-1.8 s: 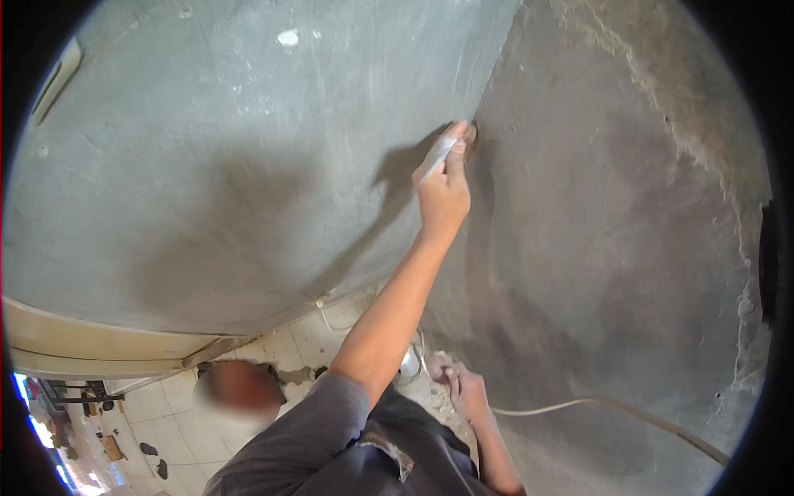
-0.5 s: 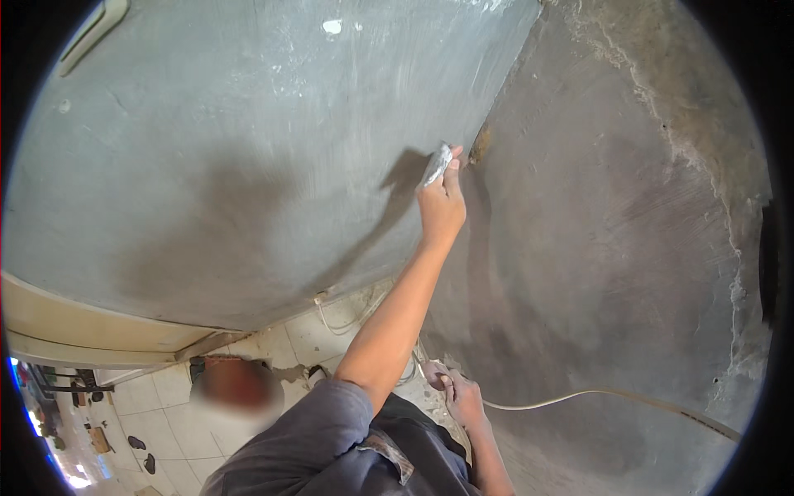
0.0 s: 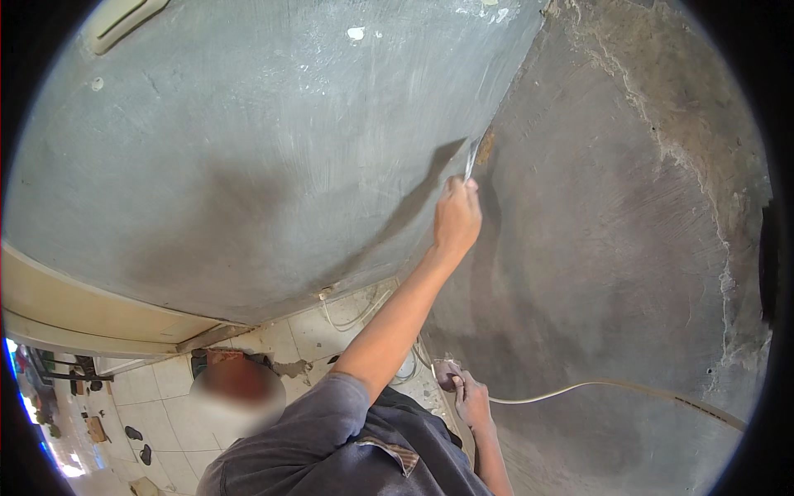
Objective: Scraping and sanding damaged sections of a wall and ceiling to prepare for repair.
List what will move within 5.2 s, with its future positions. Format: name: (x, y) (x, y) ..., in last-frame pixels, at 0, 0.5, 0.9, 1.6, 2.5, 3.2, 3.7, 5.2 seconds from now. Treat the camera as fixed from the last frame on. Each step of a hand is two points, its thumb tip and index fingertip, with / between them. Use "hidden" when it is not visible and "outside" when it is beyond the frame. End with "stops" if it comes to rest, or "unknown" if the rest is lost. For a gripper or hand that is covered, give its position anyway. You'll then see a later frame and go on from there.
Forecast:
metal putty knife with wooden handle: (469, 171) (474, 198) (484, 200) (484, 187) (480, 187) (480, 182) (487, 180) (470, 184)
folded piece of reddish sandpaper: (445, 372) (447, 369) (434, 382) (445, 387) (440, 389) (441, 393) (438, 392) (431, 390)
left hand: (471, 184)/(469, 186) (472, 212)/(457, 211) (479, 211)/(470, 183) (481, 201)/(477, 178) (480, 200)/(473, 174) (483, 199)/(475, 175) (484, 195)/(476, 170) (473, 188)/(471, 171)
right hand: (456, 378)/(456, 376) (456, 374)/(457, 374) (443, 386)/(445, 384) (454, 393)/(456, 391) (449, 395)/(451, 390) (450, 397)/(452, 394) (446, 399)/(447, 395) (441, 395)/(443, 389)

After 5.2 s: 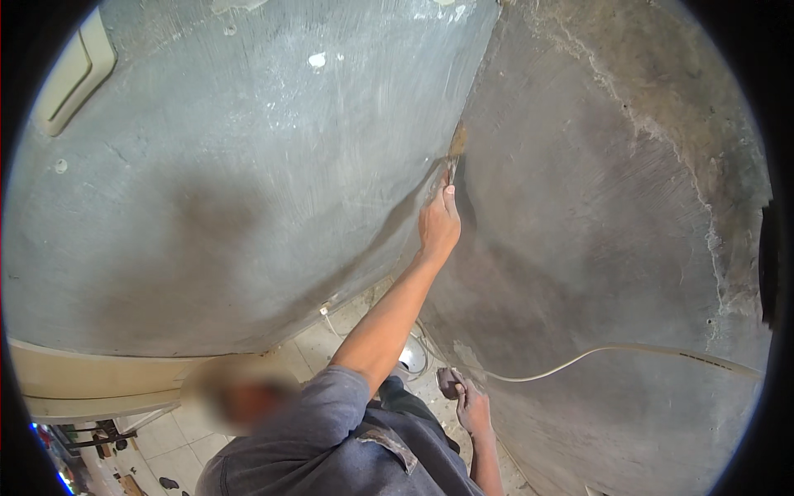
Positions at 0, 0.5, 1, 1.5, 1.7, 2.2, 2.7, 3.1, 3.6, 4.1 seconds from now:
metal putty knife with wooden handle: (450, 179) (472, 156) (466, 160) (465, 171) (452, 199) (455, 189) (463, 175) (463, 179) (425, 321) (386, 324)
folded piece of reddish sandpaper: (448, 382) (453, 383) (452, 381) (449, 384) (448, 384) (445, 387) (450, 394) (449, 379) (456, 353) (407, 333)
left hand: (454, 183)/(449, 166) (470, 173)/(466, 161) (466, 176)/(460, 163) (465, 185)/(457, 167) (453, 205)/(447, 194) (457, 200)/(448, 184) (467, 188)/(455, 172) (470, 191)/(456, 179) (428, 316)/(436, 333) (390, 326)/(408, 327)
right hand: (459, 385)/(459, 379) (463, 387)/(465, 384) (463, 386)/(464, 380) (460, 389)/(461, 382) (459, 389)/(460, 383) (456, 392)/(459, 388) (460, 398)/(461, 392) (460, 385)/(462, 383) (471, 358)/(459, 352) (414, 366)/(426, 368)

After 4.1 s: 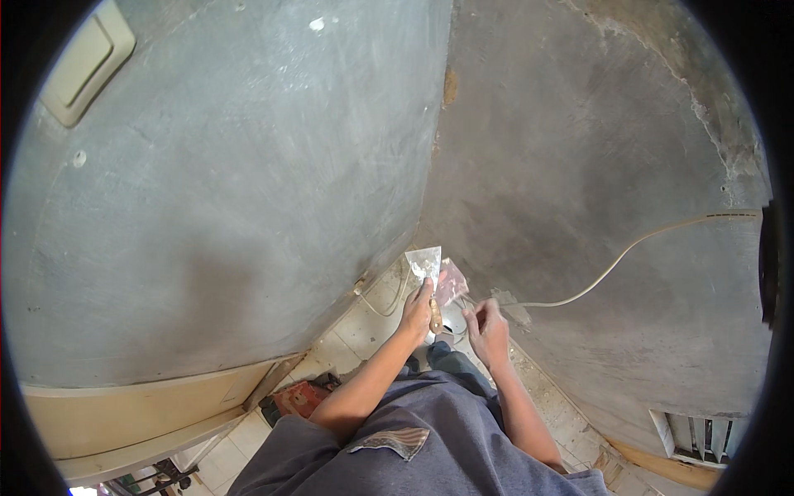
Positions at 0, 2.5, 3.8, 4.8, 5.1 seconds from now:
metal putty knife with wooden handle: (428, 279) (459, 202) (469, 156) (461, 147) (459, 148)
folded piece of reddish sandpaper: (450, 283) hidden (373, 215) stops
left hand: (432, 279)/(449, 278) (355, 215)/(351, 199) (366, 224)/(367, 221) stops
right hand: (465, 313)/(477, 313) (465, 213)/(464, 200) (480, 162)/(482, 157) (471, 163)/(474, 152) (471, 171)/(476, 167)

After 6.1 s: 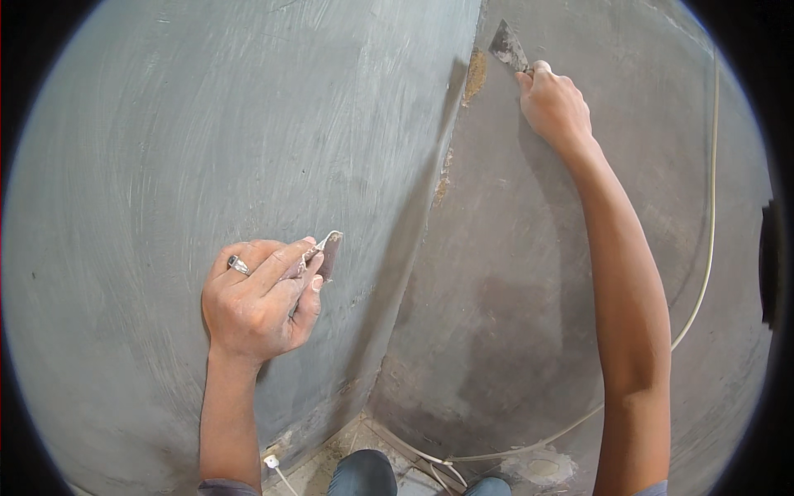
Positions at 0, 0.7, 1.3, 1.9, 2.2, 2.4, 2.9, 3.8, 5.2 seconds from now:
metal putty knife with wooden handle: (517, 60) (493, 100) (512, 68) (447, 113) (458, 110) (454, 120) (454, 126) (450, 119) (444, 127)
folded piece of reddish sandpaper: (325, 254) (319, 263) (319, 262) (319, 266) (319, 267) (325, 264) (324, 268) (323, 268) (314, 274)
right hand: (522, 79)/(535, 88) (497, 122)/(512, 129) (502, 99)/(510, 103) (435, 137)/(447, 140) (437, 137)/(449, 141) (442, 138)/(452, 142) (434, 143)/(445, 147) stops

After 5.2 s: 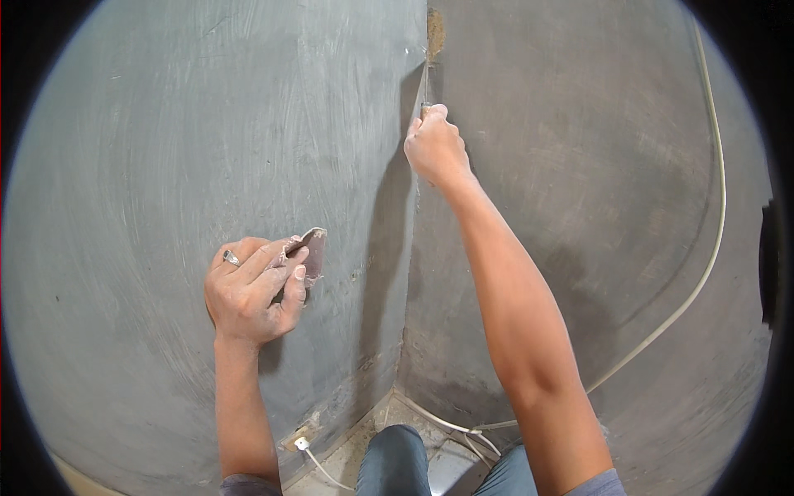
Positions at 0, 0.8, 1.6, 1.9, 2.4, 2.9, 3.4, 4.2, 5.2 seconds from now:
metal putty knife with wooden handle: (424, 92) (439, 58) (449, 54) (452, 52) (440, 73) (441, 55) (441, 68) (454, 23) (456, 55)
right hand: (419, 106)/(433, 111) (426, 89)/(438, 92) (429, 84)/(440, 88) (435, 85)/(446, 87) (430, 95)/(440, 102) (425, 88)/(434, 93) (422, 94)/(436, 95) (455, 45)/(464, 56) (461, 76)/(464, 93)

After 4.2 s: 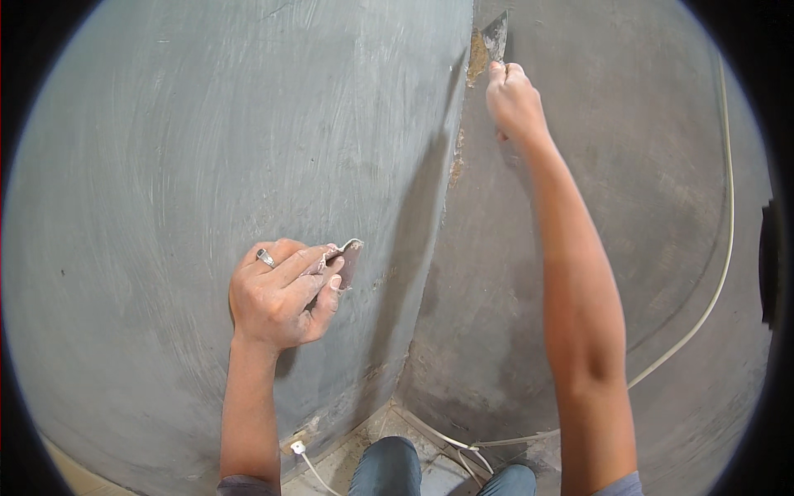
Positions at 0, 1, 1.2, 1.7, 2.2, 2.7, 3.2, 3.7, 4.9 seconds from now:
metal putty knife with wooden handle: (496, 47) (495, 79) (488, 92) (502, 92) (498, 82) (512, 57) (507, 61) (494, 81) (511, 52)
right hand: (495, 69)/(501, 81) (499, 101)/(498, 116) (498, 107)/(500, 124) (508, 104)/(515, 116) (505, 95)/(512, 104) (507, 92)/(517, 102) (511, 85)/(520, 91) (507, 91)/(517, 96) (518, 78)/(527, 85)

